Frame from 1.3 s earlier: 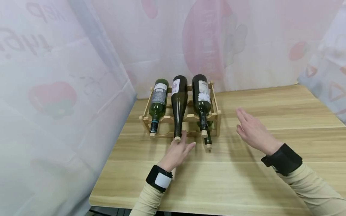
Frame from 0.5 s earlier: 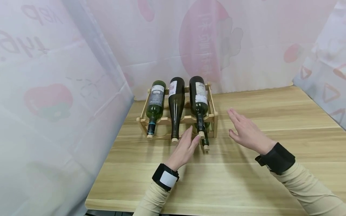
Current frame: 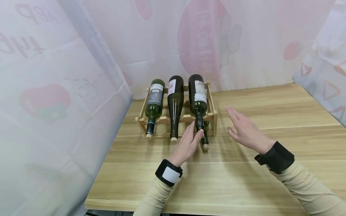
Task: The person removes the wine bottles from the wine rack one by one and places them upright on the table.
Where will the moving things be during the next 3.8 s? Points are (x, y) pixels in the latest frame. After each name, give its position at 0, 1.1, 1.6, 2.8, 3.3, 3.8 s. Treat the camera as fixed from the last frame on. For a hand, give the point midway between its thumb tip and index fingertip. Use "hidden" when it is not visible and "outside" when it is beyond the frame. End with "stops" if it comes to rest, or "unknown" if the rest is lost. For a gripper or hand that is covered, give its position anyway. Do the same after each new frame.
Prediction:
left hand: (193, 124) (195, 123) (197, 122) (199, 122) stops
right hand: (223, 117) (217, 115) (216, 115) (212, 108) (211, 103) (210, 97)

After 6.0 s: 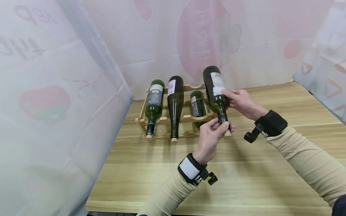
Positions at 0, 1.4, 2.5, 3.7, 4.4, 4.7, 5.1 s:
dark green wine bottle with rounded shoulders: (216, 92) (228, 95) (235, 96) (241, 95) (244, 94) (245, 94) (249, 95)
left hand: (224, 121) (238, 124) (247, 125) (252, 126) (241, 121) (250, 121) (251, 116)
right hand: (216, 93) (228, 96) (236, 97) (241, 96) (245, 95) (246, 94) (249, 92)

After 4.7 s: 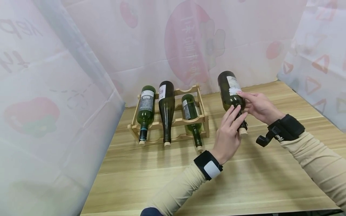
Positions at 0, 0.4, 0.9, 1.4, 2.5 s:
dark green wine bottle with rounded shoulders: (232, 95) (235, 95) (240, 93) (242, 95) (246, 99)
left hand: (237, 120) (238, 116) (241, 100) (235, 91) (235, 76)
right hand: (233, 95) (236, 93) (243, 89) (234, 96) (239, 100)

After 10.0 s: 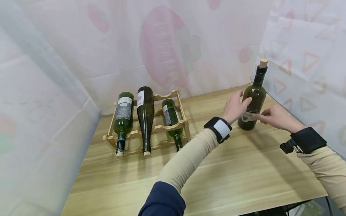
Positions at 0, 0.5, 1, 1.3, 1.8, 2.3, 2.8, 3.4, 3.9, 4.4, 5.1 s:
left hand: (242, 94) (227, 108) (223, 114) (219, 117) (215, 119) (209, 122) (201, 125) (193, 127) (188, 128) (181, 131) (173, 136)
right hand: (251, 119) (242, 118) (236, 117) (233, 117) (229, 117) (223, 117) (218, 119) (214, 120) (214, 120) (213, 121) (210, 122)

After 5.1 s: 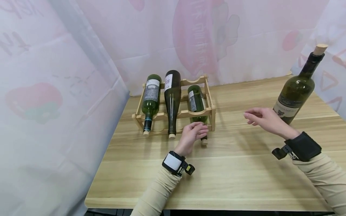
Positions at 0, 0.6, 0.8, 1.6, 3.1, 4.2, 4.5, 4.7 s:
left hand: (198, 124) (189, 128) (187, 129) (172, 125) (173, 119) stops
right hand: (240, 114) (240, 115) (239, 115) (236, 116) (237, 118) (221, 114) (202, 104) (188, 100)

